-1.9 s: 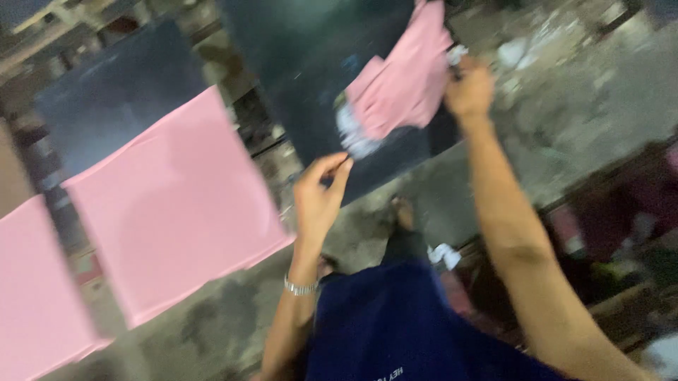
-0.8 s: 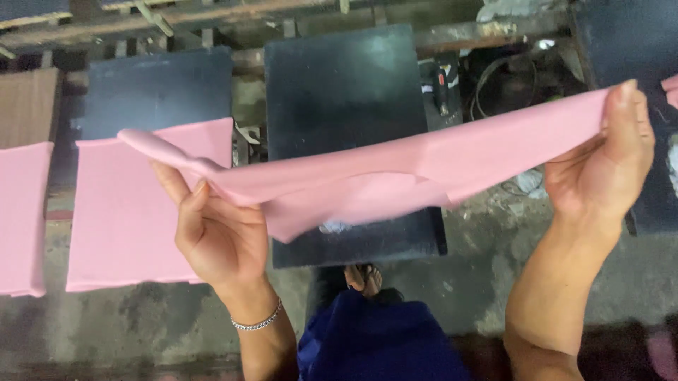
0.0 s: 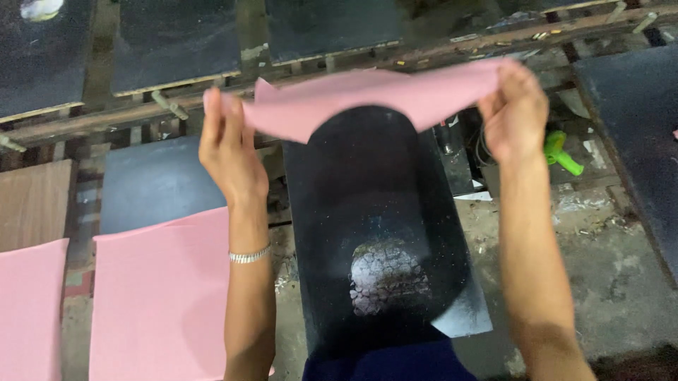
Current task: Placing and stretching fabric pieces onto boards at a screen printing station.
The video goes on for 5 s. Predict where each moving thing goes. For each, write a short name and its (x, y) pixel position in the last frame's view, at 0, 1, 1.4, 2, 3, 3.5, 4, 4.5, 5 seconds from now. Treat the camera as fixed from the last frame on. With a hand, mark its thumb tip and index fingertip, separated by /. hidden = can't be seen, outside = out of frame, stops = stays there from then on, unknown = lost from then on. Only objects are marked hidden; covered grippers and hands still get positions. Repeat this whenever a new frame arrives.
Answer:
pink fabric piece: (366, 93) (382, 240) (389, 269) (388, 278) (166, 350) outside stops
left hand: (235, 108)/(216, 95) (303, 329)/(294, 317) (312, 358)/(301, 348) (318, 377)/(304, 366) (60, 322)/(66, 328) outside outside outside outside
right hand: (503, 71)/(496, 65) (491, 290)/(488, 292) (506, 314)/(504, 316) (505, 334)/(504, 336) (231, 246)/(232, 248) outside outside outside outside

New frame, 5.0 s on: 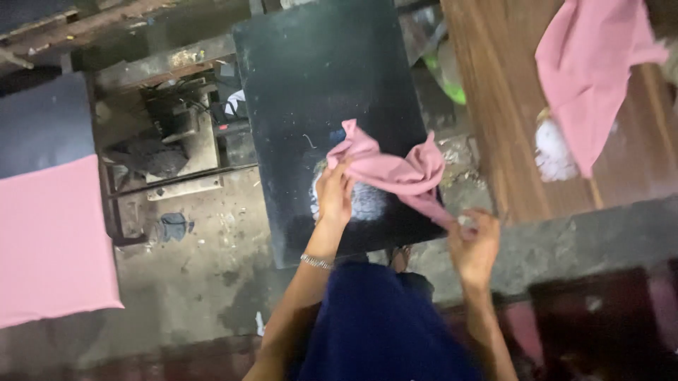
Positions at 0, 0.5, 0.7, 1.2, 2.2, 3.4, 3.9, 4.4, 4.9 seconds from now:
pink fabric piece: (397, 173) (417, 203) (424, 218) (449, 199) (429, 210) outside (312, 44) (338, 124) (346, 185)
left hand: (350, 154)/(343, 154) (377, 223)/(388, 216) (378, 215)/(409, 206) (365, 181)/(382, 170) (423, 253)/(419, 234) outside (246, 122)/(225, 106) (264, 212)/(252, 198) (270, 264)/(256, 251)
right hand: (451, 212)/(457, 208) (419, 222)/(414, 221) (435, 237)/(443, 247) (520, 180)/(525, 177) (534, 144)/(534, 149) outside (422, 83)/(426, 73) (440, 164)/(449, 170) (458, 213)/(463, 221)

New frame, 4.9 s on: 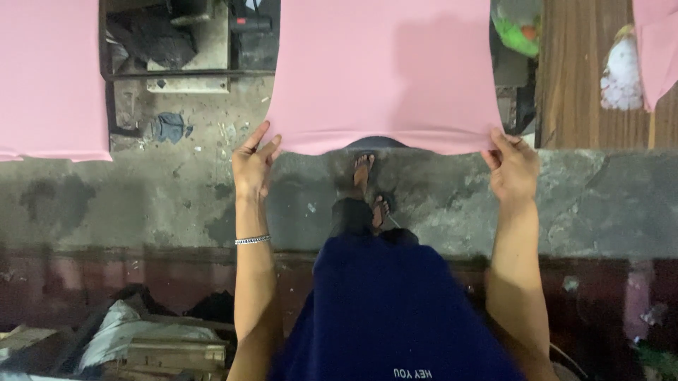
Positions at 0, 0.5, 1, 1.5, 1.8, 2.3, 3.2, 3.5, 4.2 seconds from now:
pink fabric piece: (383, 69) (382, 87) (377, 62) (369, 73) stops
pink fabric piece: (657, 48) (657, 48) (657, 48) (657, 48) outside outside outside outside outside
left hand: (282, 138)/(268, 123) (285, 153)/(272, 143) (352, 32)/outside outside (506, 13)/outside outside outside outside outside
right hand: (496, 128)/(498, 140) (488, 145)/(487, 151) (410, 36)/outside outside (657, 72)/(670, 79) outside outside outside outside

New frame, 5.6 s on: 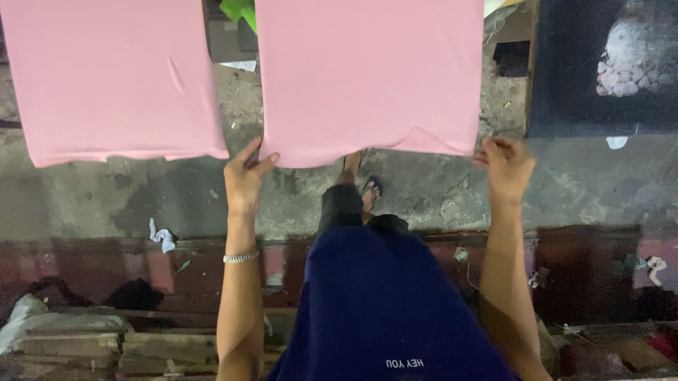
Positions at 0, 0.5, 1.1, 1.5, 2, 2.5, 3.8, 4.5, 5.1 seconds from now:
pink fabric piece: (369, 74) (356, 54) (340, 69) (315, 81) stops
pink fabric piece: outside outside outside outside outside outside outside outside (675, 28)
left hand: (280, 153)/(261, 139) (343, 39)/(334, 2) outside outside outside outside (555, 27)/(538, 8) (570, 129)/(549, 106) (558, 118)/(527, 107)
right hand: (484, 137)/(493, 140) (377, 37)/outside (508, 105)/(541, 81) outside outside outside outside outside outside

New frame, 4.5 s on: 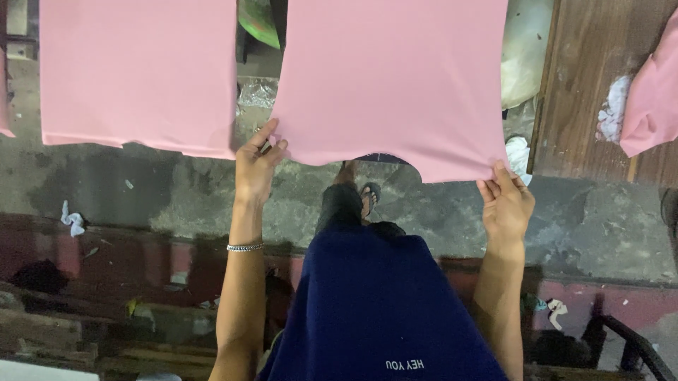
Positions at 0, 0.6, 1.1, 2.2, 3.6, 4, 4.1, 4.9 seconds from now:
pink fabric piece: (390, 83) (391, 62) (390, 54) (367, 63) (334, 91) stops
pink fabric piece: (653, 101) (653, 101) (653, 101) (653, 101) outside outside outside outside
left hand: (288, 141)/(276, 119) (276, 129)/(261, 118) outside (375, 79)/(350, 49) outside outside outside (579, 92)/(561, 74)
right hand: (499, 161)/(497, 174) (504, 135)/(504, 142) outside (436, 140)/(429, 127) outside outside outside outside

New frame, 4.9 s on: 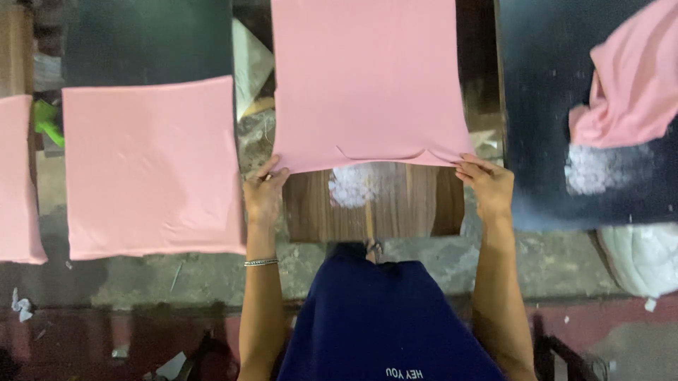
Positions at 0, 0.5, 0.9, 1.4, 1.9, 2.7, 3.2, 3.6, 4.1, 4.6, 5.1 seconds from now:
pink fabric piece: (369, 83) (371, 163) (371, 181) (371, 167) (374, 148) stops
pink fabric piece: (630, 83) (630, 83) (630, 83) (630, 83) (630, 83) (630, 83) (645, 91) (620, 106) outside outside (651, 174)
left hand: (288, 169)/(277, 155) (285, 233)/(275, 217) (287, 251)/(276, 234) (288, 250)/(272, 235) (273, 92)/(270, 108) (324, 76)/(322, 67) (637, 140)/(623, 121) (613, 127)/(599, 116) outside outside outside
right hand: (462, 162)/(464, 156) (466, 237)/(469, 228) (462, 251)/(464, 243) (462, 245)/(464, 240) (466, 96)/(459, 101) (661, 113)/(667, 120) outside outside/(676, 172) outside (671, 191)/(649, 185) outside

